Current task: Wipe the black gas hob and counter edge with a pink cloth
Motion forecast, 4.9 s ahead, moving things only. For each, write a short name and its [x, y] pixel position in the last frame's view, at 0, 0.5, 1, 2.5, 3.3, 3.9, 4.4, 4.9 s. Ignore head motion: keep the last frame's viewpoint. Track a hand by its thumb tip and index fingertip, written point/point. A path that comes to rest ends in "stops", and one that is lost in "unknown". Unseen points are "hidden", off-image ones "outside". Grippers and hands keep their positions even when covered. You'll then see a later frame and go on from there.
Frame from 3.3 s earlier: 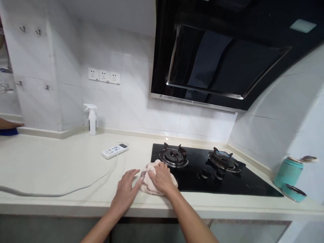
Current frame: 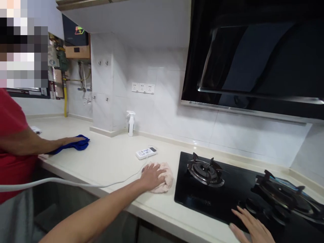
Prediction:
pink cloth: [159, 178] hidden hidden [203, 231] [185, 223] outside [212, 201] [199, 198]

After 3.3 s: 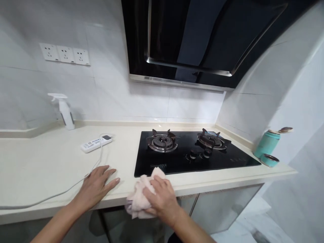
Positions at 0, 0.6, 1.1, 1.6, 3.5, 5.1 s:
pink cloth: [144, 194] [224, 179] [165, 167] [156, 169] [200, 170] [158, 178]
right hand: [140, 215]/[143, 190] [228, 174]/[227, 167] [167, 156]/[166, 151] [151, 167]/[151, 159] [203, 166]/[206, 165] [155, 171]/[158, 168]

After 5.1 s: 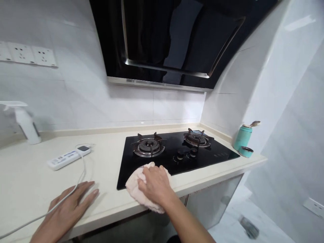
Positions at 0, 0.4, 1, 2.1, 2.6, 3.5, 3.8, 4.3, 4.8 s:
pink cloth: [145, 187] [152, 185] [208, 164] [185, 147] [173, 144] [158, 168] [129, 188] [184, 170] [212, 165]
right hand: [141, 180]/[145, 176] [152, 179]/[154, 175] [211, 156]/[214, 154] [185, 143]/[187, 140] [172, 148]/[174, 145] [148, 176]/[153, 171] [117, 207]/[119, 189] [187, 174]/[184, 167] [208, 165]/[211, 164]

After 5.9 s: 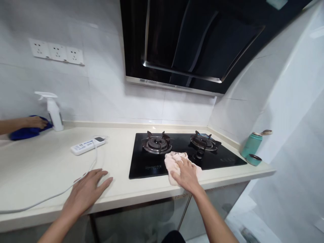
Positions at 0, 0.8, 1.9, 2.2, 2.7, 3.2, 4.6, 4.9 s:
pink cloth: [179, 167] [128, 182] [160, 182] [125, 190] [133, 150] [135, 164] hidden hidden
left hand: [108, 179]/[106, 175] [104, 175]/[103, 170] [170, 192]/[170, 183] [127, 192]/[129, 181] [141, 150]/[137, 144] [141, 172]/[140, 165] unknown
right hand: [172, 173]/[174, 162] [146, 180]/[145, 170] [199, 164]/[200, 171] [198, 165]/[200, 167] [198, 166]/[200, 168] [198, 166]/[200, 167] [199, 163]/[200, 163] [199, 164]/[201, 164]

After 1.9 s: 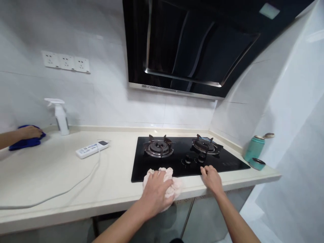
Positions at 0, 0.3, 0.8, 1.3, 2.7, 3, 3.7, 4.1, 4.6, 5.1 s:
pink cloth: [162, 185] [128, 193] [135, 153] [138, 167] hidden hidden hidden [122, 168] [124, 161] [125, 161]
left hand: [173, 195]/[172, 186] [130, 194]/[131, 184] [143, 153]/[139, 147] [143, 175]/[142, 168] unknown
right hand: [201, 167]/[202, 175] [200, 169]/[203, 171] [200, 169]/[202, 171] [201, 169]/[202, 171] [201, 166]/[203, 166] stops

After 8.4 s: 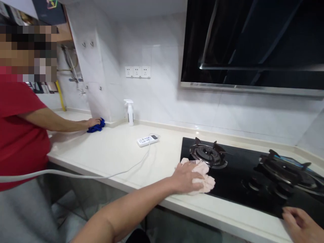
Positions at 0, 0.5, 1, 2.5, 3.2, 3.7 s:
pink cloth: [196, 177] [144, 155] [128, 172] [201, 180] [313, 210] [317, 203]
left hand: [206, 185]/[206, 178] [144, 157]/[145, 154] [129, 176]/[130, 171] [165, 173]/[166, 169] [162, 174]/[163, 167] [163, 175]/[162, 167]

